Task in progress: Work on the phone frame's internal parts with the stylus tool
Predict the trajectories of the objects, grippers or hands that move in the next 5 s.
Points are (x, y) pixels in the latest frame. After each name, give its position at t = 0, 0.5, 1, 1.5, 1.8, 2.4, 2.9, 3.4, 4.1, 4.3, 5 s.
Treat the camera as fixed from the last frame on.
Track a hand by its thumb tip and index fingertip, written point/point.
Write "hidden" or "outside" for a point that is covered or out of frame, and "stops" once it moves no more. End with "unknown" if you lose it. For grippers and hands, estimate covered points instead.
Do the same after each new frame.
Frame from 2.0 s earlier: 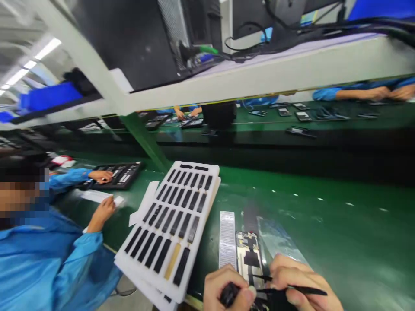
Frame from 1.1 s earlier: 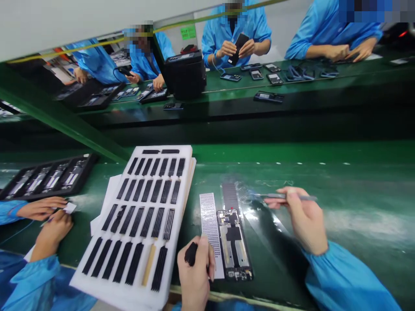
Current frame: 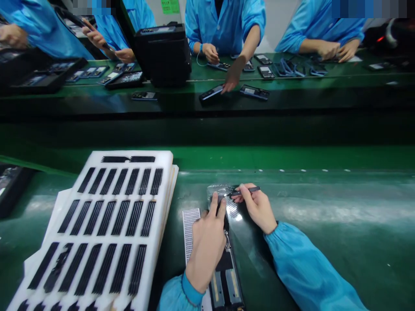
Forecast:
black tweezers (stylus tool): (245, 191) (272, 222) (273, 239) (279, 246) (269, 241) (271, 207) (267, 207) (286, 246) (290, 271) (296, 285) outside
bunch of small black plastic parts: hidden (214, 234) (225, 253) (226, 256) (221, 252) hidden hidden (233, 255) (238, 275) (238, 289) hidden
left hand: (210, 227)/(224, 200) (195, 214)/(222, 214) (214, 230)/(236, 234) (231, 242)/(240, 239) (226, 238)/(233, 235) (219, 239)/(233, 210) (225, 240)/(239, 212) (239, 256)/(242, 248) (245, 279)/(256, 277) (249, 292)/(256, 271) outside/(200, 305)
right hand: (241, 186)/(236, 191) (280, 215)/(263, 216) (274, 232)/(258, 230) (281, 237)/(261, 236) (267, 238)/(249, 236) (268, 201)/(259, 205) (263, 202)/(254, 205) (287, 238)/(271, 244) (291, 261)/(271, 265) (294, 275)/(274, 277) outside

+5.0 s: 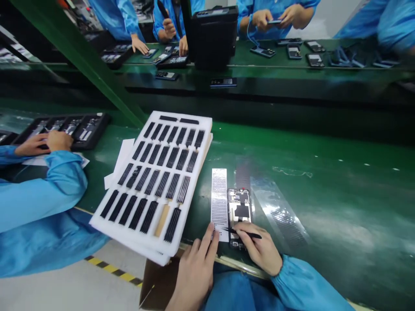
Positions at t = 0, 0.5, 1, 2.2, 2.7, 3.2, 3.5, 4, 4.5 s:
black tweezers (stylus tool): (244, 232) (248, 232) (247, 230) (258, 191) (252, 192) (251, 198) (274, 196) hidden hidden
left hand: (200, 256)/(217, 232) (205, 257)/(223, 227) (209, 254)/(223, 228) (202, 250)/(222, 229) (203, 248)/(222, 230) (209, 245)/(221, 227) (211, 242)/(218, 223) (236, 250)/(248, 242) (234, 246)/(248, 240)
right hand: (242, 232)/(233, 232) (244, 230)/(236, 230) (243, 229)/(235, 228) (256, 186)/(247, 189) (249, 189)/(242, 191) (245, 195)/(238, 196) (276, 193)/(266, 186) (288, 280)/(268, 259) (269, 272)/(250, 240)

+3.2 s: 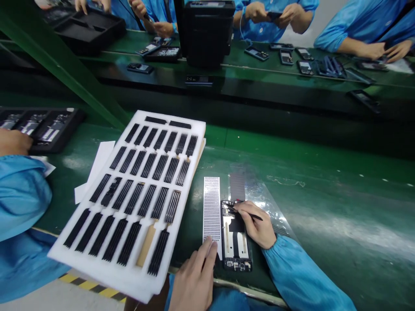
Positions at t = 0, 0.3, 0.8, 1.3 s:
black tweezers (stylus tool): (248, 213) (272, 212) hidden hidden
left hand: (202, 267)/(215, 244) (205, 265)/(212, 242) (232, 272)/(244, 261) (229, 267)/(244, 258)
right hand: (242, 210)/(234, 211) (274, 209)/(264, 200) (287, 303)/(265, 280) (265, 291)/(245, 257)

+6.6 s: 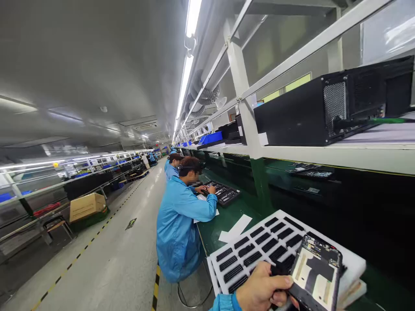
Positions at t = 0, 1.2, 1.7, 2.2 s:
bunch of small black plastic parts: (280, 270) hidden outside outside

